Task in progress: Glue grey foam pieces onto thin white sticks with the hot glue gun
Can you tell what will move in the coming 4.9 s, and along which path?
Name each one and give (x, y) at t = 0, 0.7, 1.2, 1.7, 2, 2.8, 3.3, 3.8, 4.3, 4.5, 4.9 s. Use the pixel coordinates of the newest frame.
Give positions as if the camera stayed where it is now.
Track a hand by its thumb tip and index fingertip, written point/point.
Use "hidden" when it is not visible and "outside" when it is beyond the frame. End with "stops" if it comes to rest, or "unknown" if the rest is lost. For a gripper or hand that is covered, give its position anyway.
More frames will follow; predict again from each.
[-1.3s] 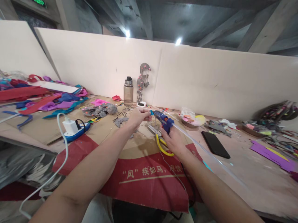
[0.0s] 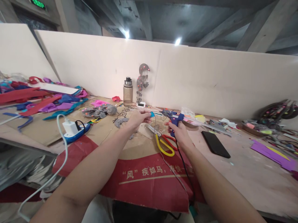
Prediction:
small teal foam piece on a string: (152, 115) (159, 123) (161, 127) (160, 128) (160, 128) (159, 129) (159, 127) (160, 129) (159, 125) (160, 125) (161, 128)
left hand: (153, 114)/(152, 116) (159, 123)/(158, 123) (161, 127)/(160, 128) (160, 127)/(161, 128) (158, 128)/(159, 129) (160, 127)/(159, 129) (159, 124)/(158, 125) (162, 125)/(159, 128) (159, 122)/(157, 124) (160, 123)/(158, 124) (160, 126)/(161, 126)

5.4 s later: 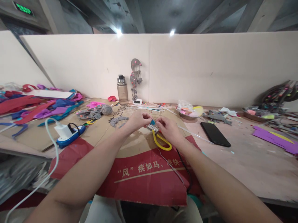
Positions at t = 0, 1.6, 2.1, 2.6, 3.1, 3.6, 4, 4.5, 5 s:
blue hot glue gun: hidden (169, 110) (166, 108) (161, 111) stops
small teal foam piece on a string: (153, 123) (144, 106) stops
left hand: (151, 121)/(152, 122) (143, 104)/(143, 106) stops
right hand: (157, 123)/(156, 125) (167, 120)/(167, 117) (162, 120)/(164, 113) (158, 118)/(157, 114) (157, 118)/(156, 112) (157, 118)/(156, 113) (158, 118)/(157, 112) (156, 118)/(156, 115) (157, 118)/(156, 112)

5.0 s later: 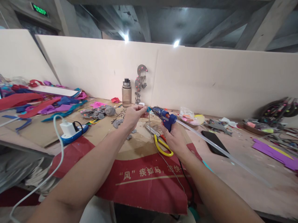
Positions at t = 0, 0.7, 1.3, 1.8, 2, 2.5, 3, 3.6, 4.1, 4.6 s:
blue hot glue gun: (166, 117) (166, 117) (166, 117) (166, 125) (167, 127) (171, 129) hidden hidden hidden hidden
small teal foam piece on a string: (149, 110) (149, 110) (148, 108) (152, 112) (153, 112) (152, 113) (153, 115) (154, 116) (156, 116) (156, 119)
left hand: (149, 107)/(147, 110) (148, 108)/(147, 110) (147, 107)/(146, 110) (149, 111)/(150, 113) (151, 111)/(151, 113) (149, 112)/(150, 112) (154, 113)/(152, 115) (154, 114)/(153, 115) (154, 117)/(156, 116) (156, 120)/(156, 120)
right hand: (161, 123)/(161, 117) (162, 124)/(161, 119) (162, 124)/(162, 120) (165, 128)/(167, 130) (165, 129)/(171, 132) (153, 115)/(157, 115) (157, 115)/(158, 118) (158, 115)/(159, 115) (160, 116)/(159, 118) (159, 120)/(158, 120)

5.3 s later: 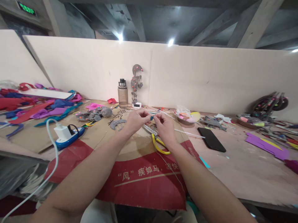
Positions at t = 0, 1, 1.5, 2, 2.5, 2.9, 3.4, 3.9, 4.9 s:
blue hot glue gun: hidden hidden (164, 128) (163, 122) (161, 114) (159, 114) stops
small teal foam piece on a string: (152, 118) (145, 113) (139, 106) (141, 109) (142, 108) stops
left hand: (151, 118)/(150, 119) (145, 111)/(144, 113) (139, 104)/(139, 106) (141, 107)/(141, 109) (143, 107)/(142, 109) stops
right hand: (155, 118)/(154, 119) (154, 119)/(152, 122) (168, 125)/(173, 128) unknown

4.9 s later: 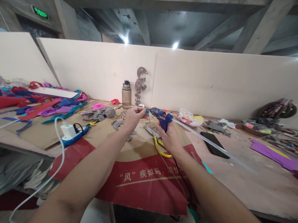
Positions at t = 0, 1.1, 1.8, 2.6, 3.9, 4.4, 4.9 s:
blue hot glue gun: (163, 118) (167, 126) hidden hidden hidden hidden hidden
small teal foam piece on a string: (147, 111) (153, 115) (158, 119) (158, 122) (158, 122) (159, 122) (160, 124)
left hand: (147, 109)/(146, 112) (151, 115)/(151, 116) (156, 120)/(156, 120) (158, 122)/(158, 123) (158, 122)/(157, 122) (158, 121)/(159, 122) (161, 123)/(161, 125)
right hand: (159, 125)/(159, 122) (166, 128)/(171, 130) (160, 120)/(161, 122) (162, 121)/(161, 123) (161, 123)/(162, 125) (161, 122)/(160, 123) (162, 124)/(162, 126)

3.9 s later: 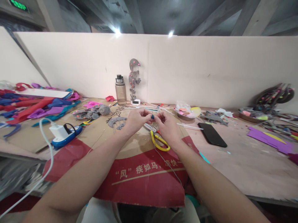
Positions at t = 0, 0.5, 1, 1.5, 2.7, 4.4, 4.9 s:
small teal foam piece on a string: (152, 116) (153, 117) (154, 118) (153, 120) (154, 116) (111, 93) (121, 96)
left hand: (153, 116)/(152, 117) (153, 115)/(153, 116) (155, 117)/(156, 119) (153, 119)/(153, 121) (154, 115)/(152, 117) (109, 95)/(111, 94) unknown

